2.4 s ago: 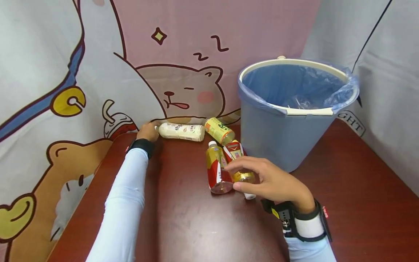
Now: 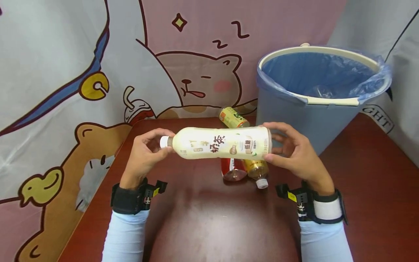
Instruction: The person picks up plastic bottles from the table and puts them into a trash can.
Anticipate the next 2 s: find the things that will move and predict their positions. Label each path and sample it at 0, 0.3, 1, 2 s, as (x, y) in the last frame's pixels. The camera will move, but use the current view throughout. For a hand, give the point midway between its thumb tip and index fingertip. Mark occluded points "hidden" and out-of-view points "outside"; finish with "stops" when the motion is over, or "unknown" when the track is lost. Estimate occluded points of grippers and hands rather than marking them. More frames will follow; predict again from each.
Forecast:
left hand: (172, 143) (170, 144) (165, 142) (162, 141)

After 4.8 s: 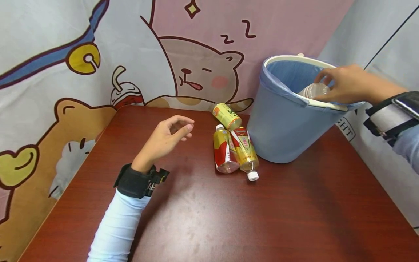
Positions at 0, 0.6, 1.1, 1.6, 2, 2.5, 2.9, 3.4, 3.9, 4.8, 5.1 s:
white milk tea bottle: (312, 92) (302, 96) stops
red and gold bottle: (225, 150) (225, 150) (225, 150) (225, 150) (225, 150) (225, 152) (222, 148) (229, 136) (237, 140) stops
left hand: (191, 125) (192, 126) (193, 128) (208, 127) (219, 126) (221, 131) (212, 123) (199, 124) (197, 138) unknown
right hand: (317, 89) (315, 92) (319, 94) (302, 139) (292, 148) (273, 155) (274, 153) (282, 143) (273, 138) stops

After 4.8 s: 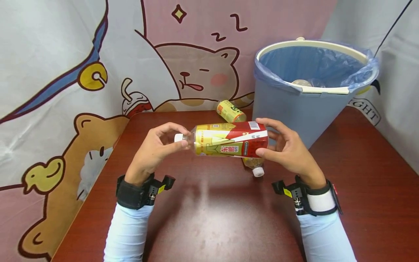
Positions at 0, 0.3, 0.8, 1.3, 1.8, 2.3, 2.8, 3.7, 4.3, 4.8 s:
red and gold bottle: (226, 140) (225, 139) (288, 88) (339, 29) (309, 62) (294, 69) (289, 73) (282, 75) stops
red and gold bottle: (254, 163) (254, 163) (254, 163) (254, 163) (254, 163) (254, 163) (254, 163) (254, 163) (254, 163) (250, 143)
right hand: (257, 136) (259, 134) (330, 84) (388, 8) (331, 47) (300, 64) (289, 71) (292, 56) (269, 121) (265, 130)

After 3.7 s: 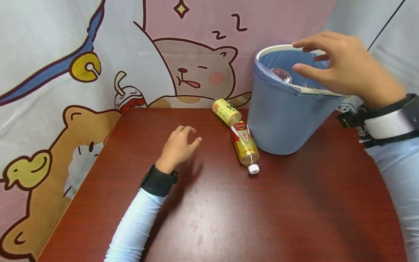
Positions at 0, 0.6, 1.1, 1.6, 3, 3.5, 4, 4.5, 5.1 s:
red and gold bottle: (245, 146) (245, 146) (245, 141) (231, 131) (233, 135) (232, 135) (240, 127) (324, 55) (333, 61)
left hand: (197, 136) (246, 142) (247, 146) (218, 135) (196, 135) (194, 134) (192, 125) (200, 124) (204, 126)
right hand: (295, 57) (270, 119) (265, 127) (269, 124) (265, 130) (263, 132) (273, 122) (364, 46) (358, 42)

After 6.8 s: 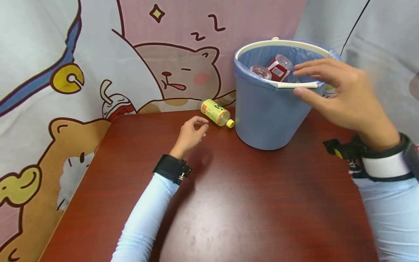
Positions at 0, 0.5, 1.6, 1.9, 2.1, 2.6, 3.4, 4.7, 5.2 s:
yellow bottle with yellow cap: (217, 114) (217, 114) (217, 113) (209, 107) (204, 106) (215, 128) (217, 144) (232, 126) (290, 64)
left hand: (207, 125) (229, 122) (212, 120) (202, 119) (188, 118) (180, 136) (180, 151) (173, 137) (175, 136)
right hand: (297, 82) (268, 130) (257, 135) (257, 136) (256, 135) (255, 131) (247, 142) (266, 126) (331, 61)

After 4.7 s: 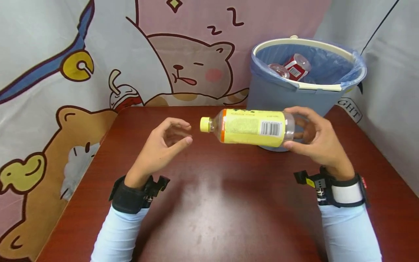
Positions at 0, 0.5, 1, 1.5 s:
yellow bottle with yellow cap: (251, 127) (317, 64) (319, 61) (309, 68)
right hand: (286, 128) (362, 64) (356, 52) (340, 64)

